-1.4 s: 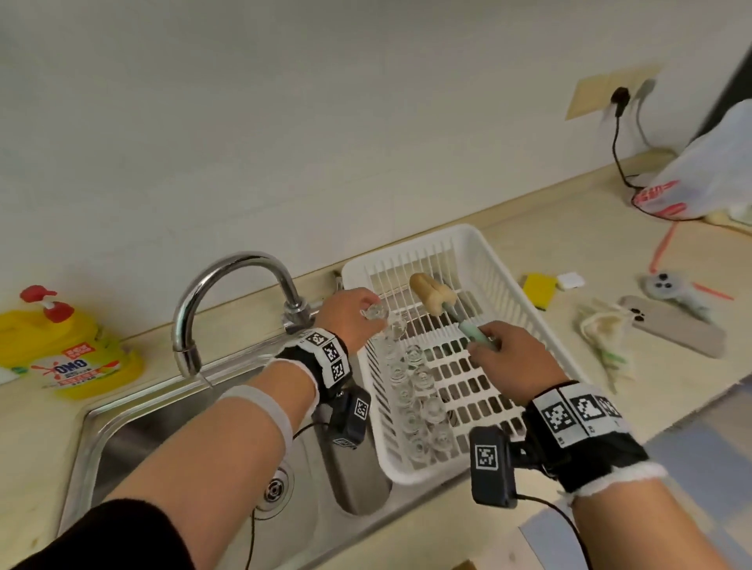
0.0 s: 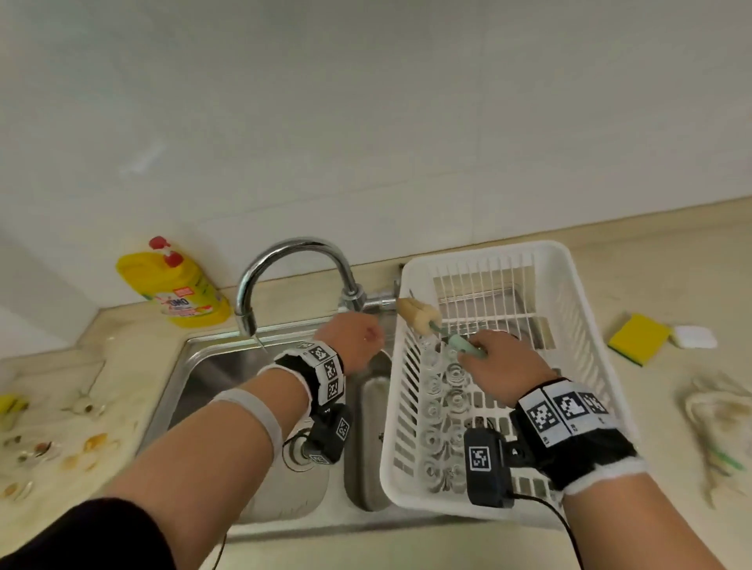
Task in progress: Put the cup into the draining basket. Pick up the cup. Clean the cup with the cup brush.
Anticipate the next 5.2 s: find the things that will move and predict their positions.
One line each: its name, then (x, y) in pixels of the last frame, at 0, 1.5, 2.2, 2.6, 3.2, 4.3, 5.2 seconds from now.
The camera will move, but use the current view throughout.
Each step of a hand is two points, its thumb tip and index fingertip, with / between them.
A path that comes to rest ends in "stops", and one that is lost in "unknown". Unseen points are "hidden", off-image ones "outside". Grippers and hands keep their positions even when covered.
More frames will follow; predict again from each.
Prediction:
sponge cup brush with green handle: (444, 334) (104, 403) (258, 371) (294, 358) (280, 350) (291, 352) (286, 356)
small clear glass cup: hidden outside (201, 394) (259, 370) (260, 359) (258, 356) (256, 353)
left hand: (383, 337)/(384, 339) (4, 491)/outside (195, 395)/(201, 399) (238, 364)/(257, 371) (248, 346)/(262, 360) (247, 350)/(263, 350) (247, 346)/(259, 348)
right hand: (460, 350)/(465, 363) (122, 417)/(124, 419) (278, 383)/(276, 381) (311, 360)/(312, 366) (297, 345)/(303, 348) (310, 349)/(320, 358) (300, 354)/(308, 363)

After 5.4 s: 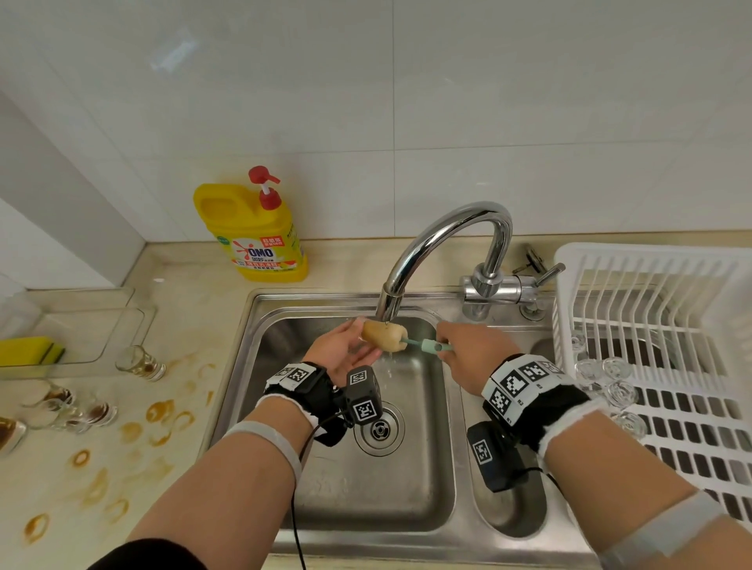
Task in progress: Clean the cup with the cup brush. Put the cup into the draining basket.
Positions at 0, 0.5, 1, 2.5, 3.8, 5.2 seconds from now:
sponge cup brush with green handle: (419, 343) (424, 347) (424, 339) (484, 349) (698, 395) outside
small clear glass cup: (368, 330) (372, 331) (376, 335) (399, 351) (560, 367) outside
left hand: (363, 323)/(366, 322) (367, 323)/(371, 323) (371, 319)/(378, 334) (399, 339)/(393, 329) (558, 366)/(554, 332) (724, 522)/(710, 497)
right hand: (442, 348)/(444, 347) (443, 348)/(453, 362) (446, 346)/(447, 339) (510, 367)/(507, 368) (732, 441)/(706, 429) outside

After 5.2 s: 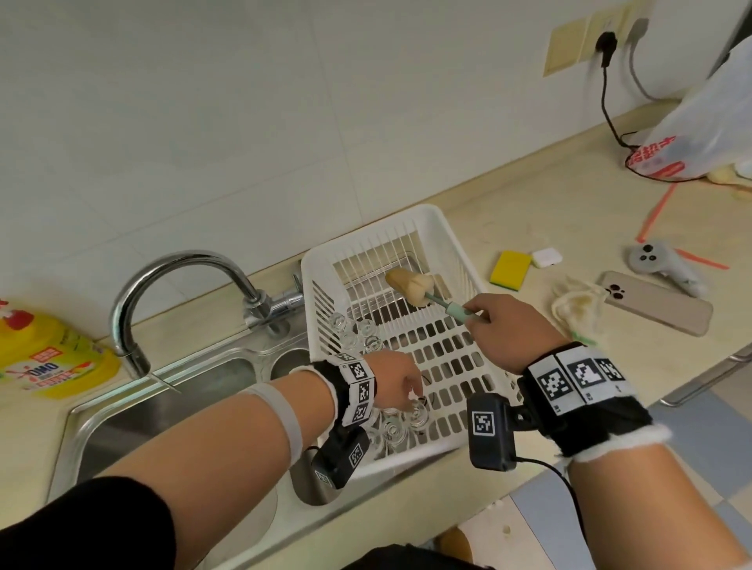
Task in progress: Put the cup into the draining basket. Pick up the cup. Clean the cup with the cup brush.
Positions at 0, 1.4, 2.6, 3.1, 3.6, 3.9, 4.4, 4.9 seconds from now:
sponge cup brush with green handle: (442, 302) outside (173, 408) (193, 388) (189, 376) (182, 377) (193, 387) (189, 377)
small clear glass cup: (417, 411) hidden (340, 425) hidden hidden hidden hidden hidden
small clear glass cup: outside outside (131, 427) (161, 406) (174, 395) stops
left hand: (417, 405)/(420, 391) outside (144, 431)/(132, 417) (141, 408)/(154, 401) (150, 385)/(172, 392) (150, 386)/(172, 400) (152, 388)/(168, 387) (151, 393)/(169, 386)
right hand: (471, 316)/(460, 310) outside/(2, 532) (196, 408)/(186, 407) (213, 383)/(203, 386) (203, 367)/(212, 372) (200, 368)/(206, 372) (212, 380)/(228, 388) (202, 369)/(218, 368)

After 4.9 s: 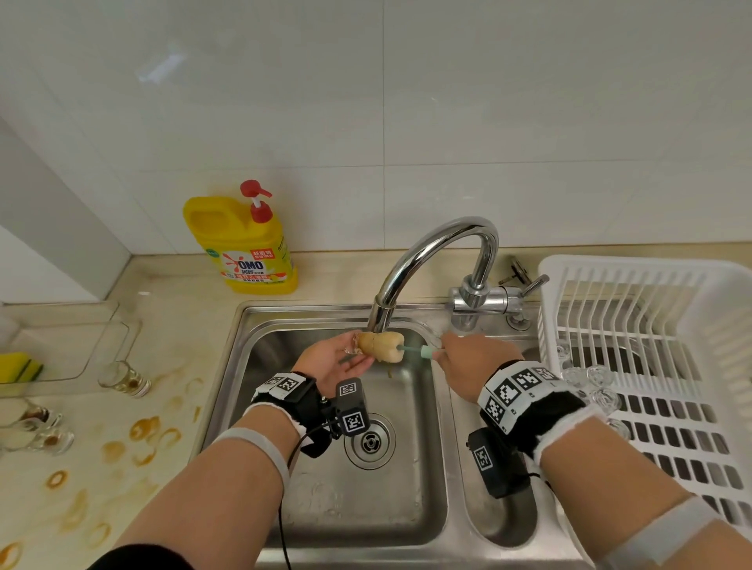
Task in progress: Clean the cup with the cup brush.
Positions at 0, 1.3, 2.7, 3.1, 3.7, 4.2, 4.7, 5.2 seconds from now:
small clear glass cup: (360, 346) (358, 340) (356, 346) (365, 343) (364, 340) (368, 343) (357, 339) (374, 340)
left hand: (356, 340)/(365, 337) (355, 325)/(360, 332) (351, 331)/(361, 349) (363, 329)/(368, 342) (362, 323)/(366, 342) (367, 328)/(372, 345) (356, 324)/(364, 339) (369, 332)/(369, 330)
right hand: (439, 350)/(448, 354) (435, 348)/(439, 353) (439, 343)/(438, 341) (438, 341)/(442, 349) (431, 339)/(435, 347) (438, 340)/(436, 345) (447, 343)/(442, 340) (440, 353)/(451, 374)

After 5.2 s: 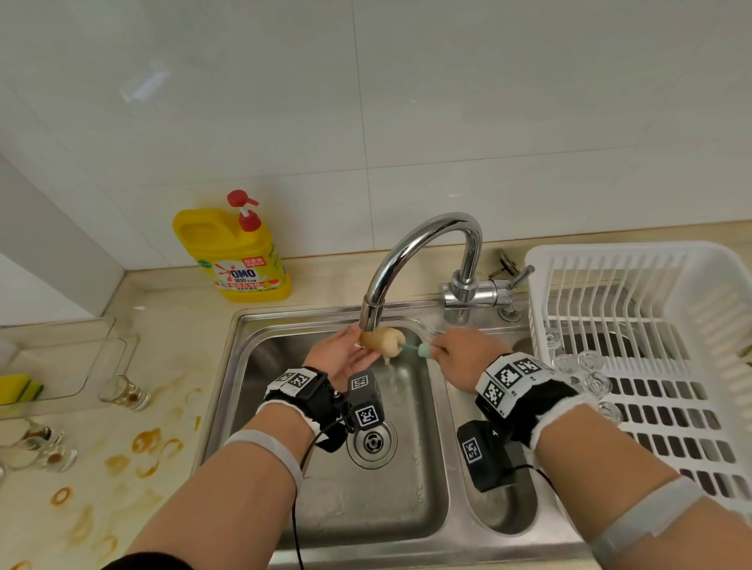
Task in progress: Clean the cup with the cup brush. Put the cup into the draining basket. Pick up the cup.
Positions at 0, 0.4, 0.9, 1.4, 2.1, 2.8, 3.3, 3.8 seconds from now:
sponge cup brush with green handle: (416, 349) (457, 334) (457, 350) (594, 379) outside outside (572, 397) (264, 429)
small clear glass cup: (368, 340) (373, 351) (379, 355) (479, 372) (703, 438) (677, 462) hidden hidden
left hand: (362, 332)/(362, 330) (365, 339)/(359, 329) (387, 339)/(376, 329) (494, 383)/(490, 358) (706, 457)/(700, 427) (667, 469)/(665, 442) (458, 413)/(456, 422) (123, 503)/(102, 497)
right hand: (432, 348)/(443, 367) (479, 348)/(480, 356) (480, 373)/(471, 380) (621, 414)/(600, 410) outside outside (601, 413)/(615, 437) (294, 443)/(290, 453)

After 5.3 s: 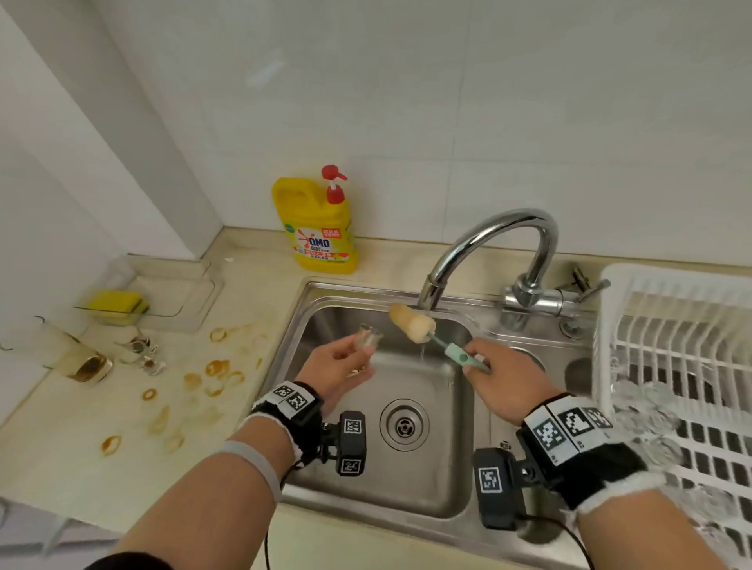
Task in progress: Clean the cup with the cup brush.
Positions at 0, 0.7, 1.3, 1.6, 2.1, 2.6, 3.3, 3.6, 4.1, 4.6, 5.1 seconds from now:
sponge cup brush with green handle: (445, 346) (477, 360) (464, 344) (455, 336) (454, 341) (457, 340) (453, 338) (446, 339) (457, 337) stops
small clear glass cup: (367, 340) (400, 341) (402, 332) (403, 326) (403, 329) (401, 327) (410, 337) (403, 335) (408, 331) stops
left hand: (374, 352)/(376, 339) (388, 314)/(404, 338) (397, 316)/(406, 322) (395, 307)/(405, 322) (398, 317)/(408, 324) (401, 312)/(405, 321) (404, 325)/(411, 340) (397, 321)/(407, 330) (402, 331)/(410, 333) (404, 320)/(413, 337) (401, 321)/(411, 323)
right hand: (466, 364)/(460, 361) (504, 376)/(493, 375) (485, 350)/(488, 360) (474, 338)/(475, 348) (474, 346)/(480, 357) (485, 351)/(486, 357) (482, 344)/(483, 346) (470, 340)/(475, 346) (485, 343)/(476, 341) (484, 337)/(474, 335) (486, 338)/(487, 352)

